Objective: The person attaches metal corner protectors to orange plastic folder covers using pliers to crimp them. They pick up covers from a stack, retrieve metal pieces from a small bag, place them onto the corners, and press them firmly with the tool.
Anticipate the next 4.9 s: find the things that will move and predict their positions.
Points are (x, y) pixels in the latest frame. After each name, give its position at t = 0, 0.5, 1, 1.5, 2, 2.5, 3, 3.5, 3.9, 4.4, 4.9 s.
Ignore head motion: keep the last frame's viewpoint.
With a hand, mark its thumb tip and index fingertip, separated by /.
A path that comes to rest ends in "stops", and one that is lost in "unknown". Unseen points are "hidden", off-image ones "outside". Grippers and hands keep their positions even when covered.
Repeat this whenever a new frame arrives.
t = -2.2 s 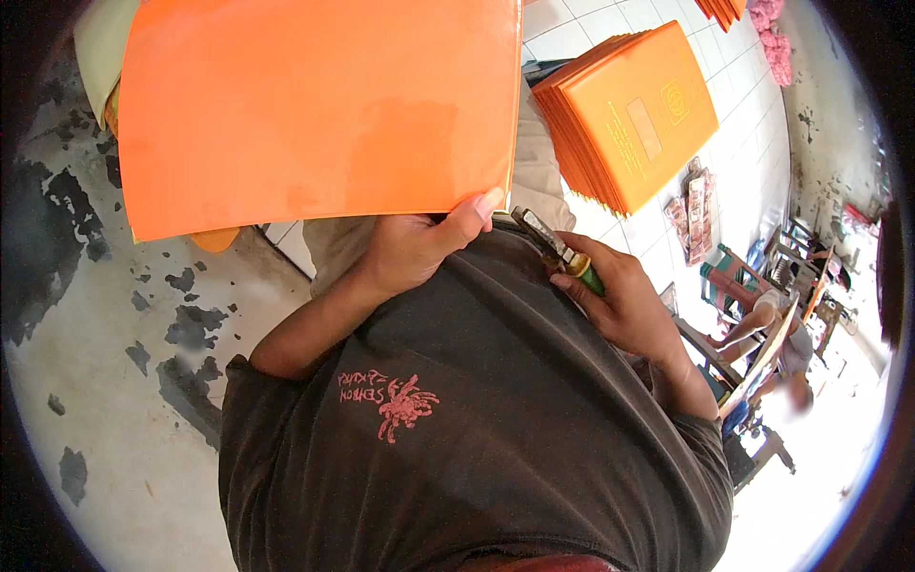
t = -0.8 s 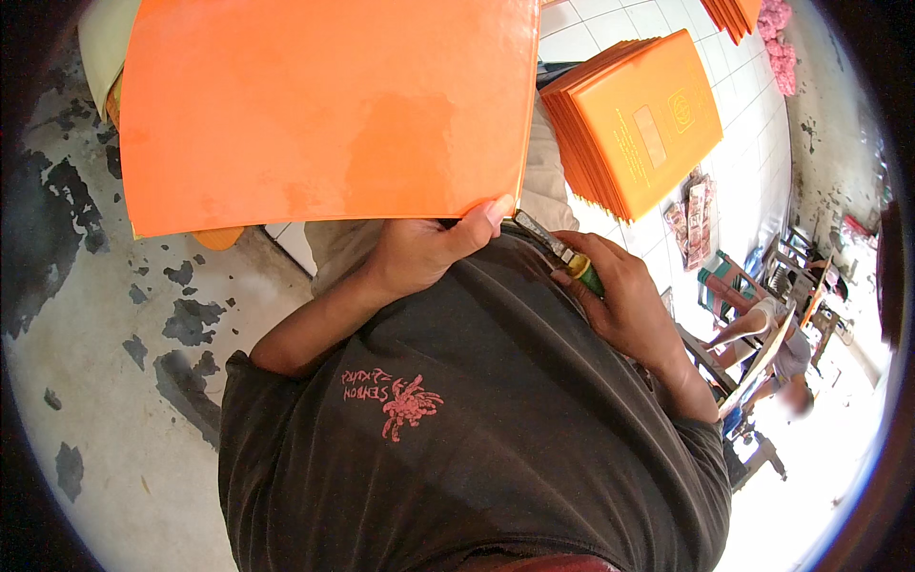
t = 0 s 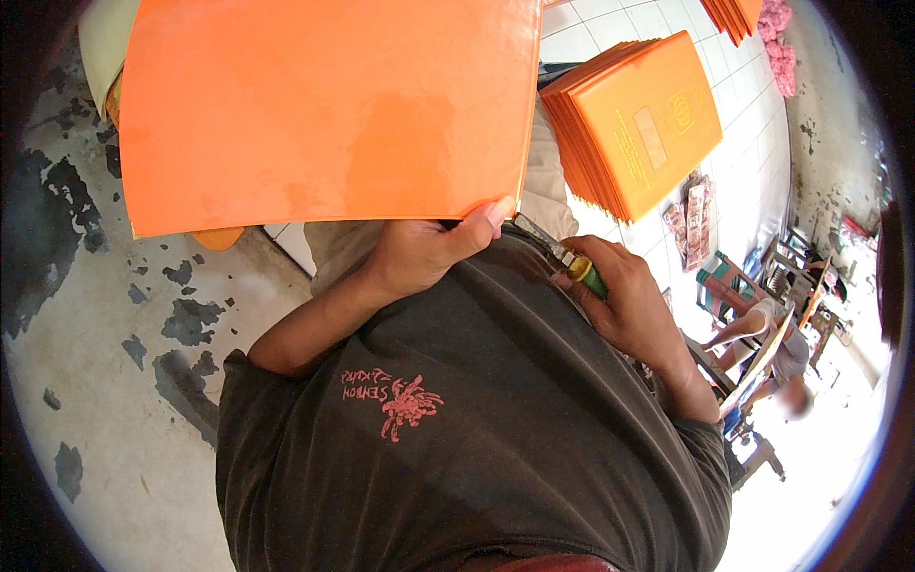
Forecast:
orange plastic folder cover: (326, 103) (326, 105) (326, 105) (329, 105) (328, 108) (326, 111) (327, 109) (328, 91) (336, 85) (367, 79) (364, 80)
green-handled pliers: (568, 259) (568, 260) (568, 257) (566, 260) (566, 263) (567, 265) (567, 263) (593, 229) (578, 184) (582, 252) (578, 258)
left hand: (497, 211)/(502, 204) (498, 210)/(501, 208) (497, 213)/(505, 210) (499, 213)/(505, 212) (500, 218)/(508, 209) (502, 221)/(507, 214) (503, 212)/(507, 213) (467, 184)/(483, 207) (476, 176)/(486, 205) (520, 164)/(518, 200) (524, 180)/(525, 202)
right hand: (565, 283)/(568, 247) (560, 282)/(567, 253) (551, 279)/(566, 260) (554, 282)/(565, 270) (544, 279)/(549, 263) (544, 283)/(546, 259) (545, 279)/(548, 258) (564, 248)/(564, 237) (523, 224)/(530, 214) (568, 271)/(568, 249) (563, 276)/(566, 253)

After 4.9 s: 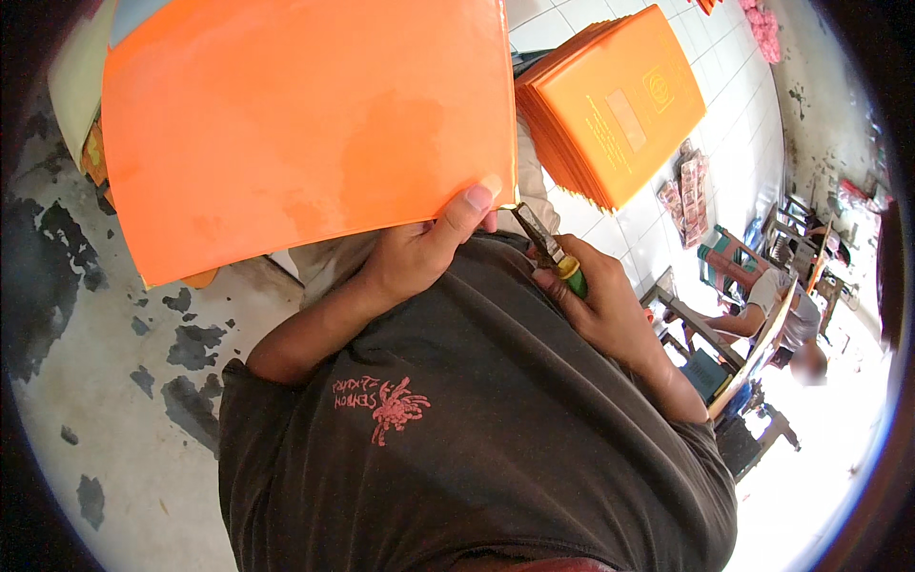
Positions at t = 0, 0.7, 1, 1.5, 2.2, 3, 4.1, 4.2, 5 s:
green-handled pliers: (556, 255) (559, 255) (554, 255) (554, 258) (544, 258) (543, 261) (575, 213) (575, 210) (579, 199)
left hand: (482, 185)/(489, 206) (496, 206)/(501, 206) (497, 209)/(501, 205) (495, 208)/(502, 201) (485, 178)/(489, 207) (490, 182)/(491, 212) (497, 208)/(503, 198) (497, 208)/(503, 203) (497, 220)/(503, 223)
right hand: (540, 275)/(544, 250) (535, 273)/(550, 254) (523, 278)/(545, 261) (525, 275)/(542, 260) (526, 282)/(531, 244) (516, 279)/(531, 262) (572, 238)/(566, 208) (575, 232)/(567, 201) (596, 212)/(578, 181)

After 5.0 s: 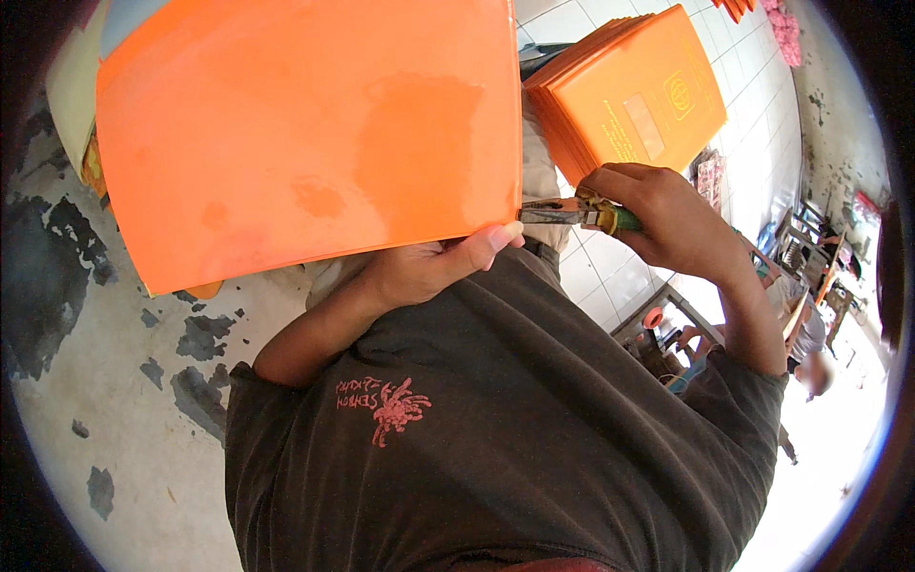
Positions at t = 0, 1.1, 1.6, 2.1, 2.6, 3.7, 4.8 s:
orange plastic folder cover: (309, 114) (310, 118) (305, 52) (281, 22) (276, 26) (248, 79) hidden
green-handled pliers: (589, 214) (593, 219) (668, 112) (648, 98) (669, 105) stops
left hand: (503, 235)/(509, 237) (507, 232)/(509, 239) (486, 221)/(496, 220) (492, 217)/(504, 225) (494, 224)/(500, 226) (483, 253)/(496, 219) (197, 177)/(141, 55)
right hand: (607, 226)/(590, 193) (599, 239)/(597, 205) (656, 132)/(663, 123) (640, 114)/(668, 102) (601, 63)/(598, 42) (537, 50)/outside outside

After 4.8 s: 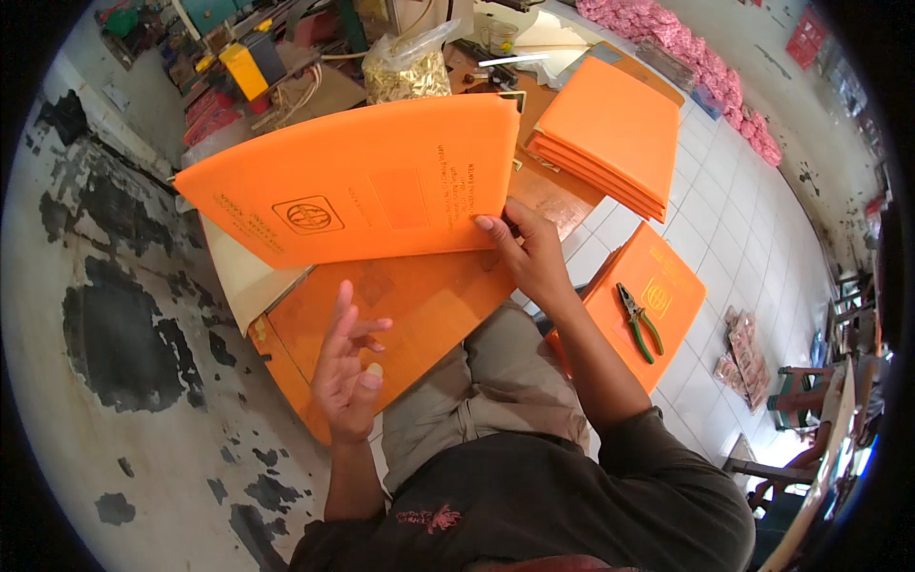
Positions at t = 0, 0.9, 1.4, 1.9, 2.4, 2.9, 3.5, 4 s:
orange plastic folder cover: (365, 179) (376, 170) (376, 204) (386, 257) (397, 259) (402, 253) (384, 240) (369, 173)
left hand: (377, 371)/(350, 303) (401, 351)/(392, 310) (376, 355)/(357, 313) (437, 411)/(349, 356) (475, 402)/(423, 328) (507, 395)/(484, 324) (529, 392)/(516, 346) (479, 364)/(465, 322)
right hand: (481, 220)/(495, 226) (482, 224)/(485, 222) (478, 247)/(485, 240) (476, 272)/(472, 255) (476, 277)/(472, 258) (480, 275)/(472, 257) (475, 256)/(473, 237) (478, 237)/(485, 213)

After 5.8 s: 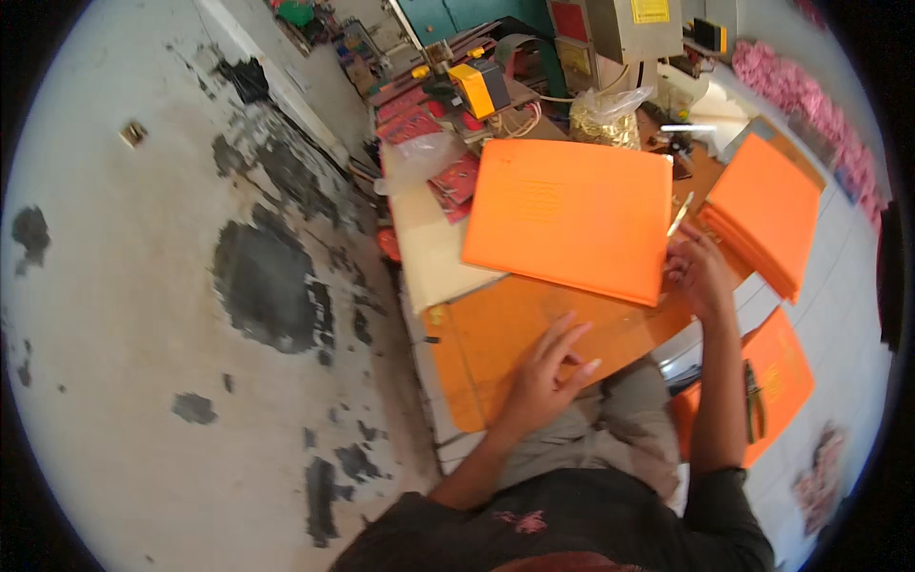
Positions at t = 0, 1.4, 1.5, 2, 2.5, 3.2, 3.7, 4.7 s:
orange plastic folder cover: (569, 217) (563, 270) (559, 270) (469, 271) (446, 203) (466, 230) (451, 230) (438, 232)
left hand: (591, 363)/(585, 322) (509, 335)/(471, 304) (492, 332)/(467, 306) (403, 327)/(404, 300) (391, 283)/(386, 257) (368, 297)/(366, 260) (336, 294)/(339, 242) (321, 286)/(323, 241)
right hand: (681, 239)/(681, 225) (607, 295)/(608, 265) (609, 303)/(610, 272) (619, 317)/(619, 274) (643, 302)/(642, 278) (620, 318)/(615, 292) (613, 324)/(609, 295) (609, 327)/(608, 298)

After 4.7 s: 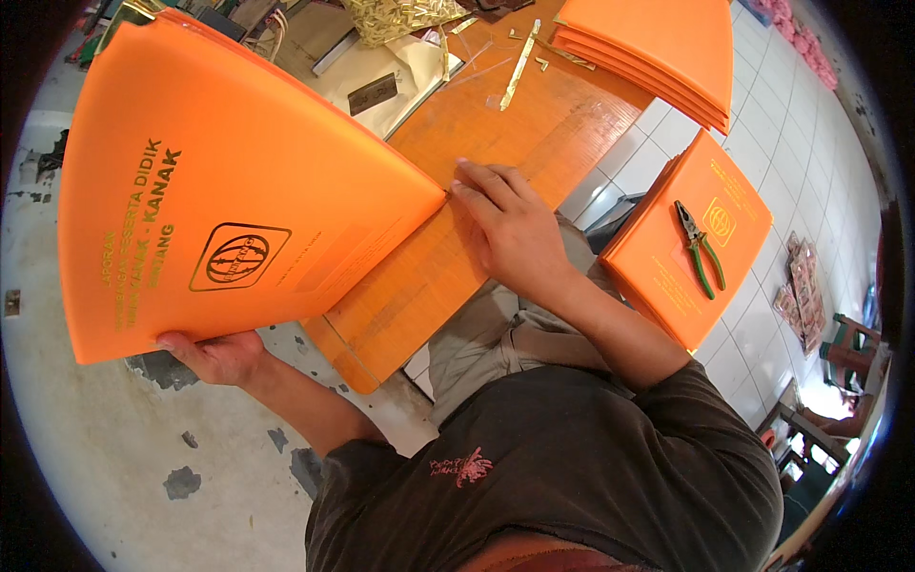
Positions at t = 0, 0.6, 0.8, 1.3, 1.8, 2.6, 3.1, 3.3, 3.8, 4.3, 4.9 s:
orange plastic folder cover: (236, 207) (241, 210) (253, 205) (255, 201) (251, 214) (208, 286) (241, 194) (245, 180) (256, 197) (314, 238) (332, 251)
left hand: (157, 345)/(144, 293) (172, 350)/(158, 300) (178, 349)/(168, 292) (187, 347)/(183, 292) (161, 355)/(131, 325) (144, 377)/(109, 343) (207, 298)/(192, 260) (220, 273)/(207, 238) (212, 280)/(205, 238) (261, 256)/(275, 219) (265, 258)/(281, 222)
right hand: (477, 218)/(460, 186) (490, 220)/(461, 194) (480, 220)/(462, 191) (486, 218)/(464, 187) (459, 172)/(444, 106) (240, 185)/outside (330, 144)/(321, 109) (353, 152)/(334, 117) (367, 172)/(345, 134) (368, 282)/(360, 228) (384, 301)/(384, 255)

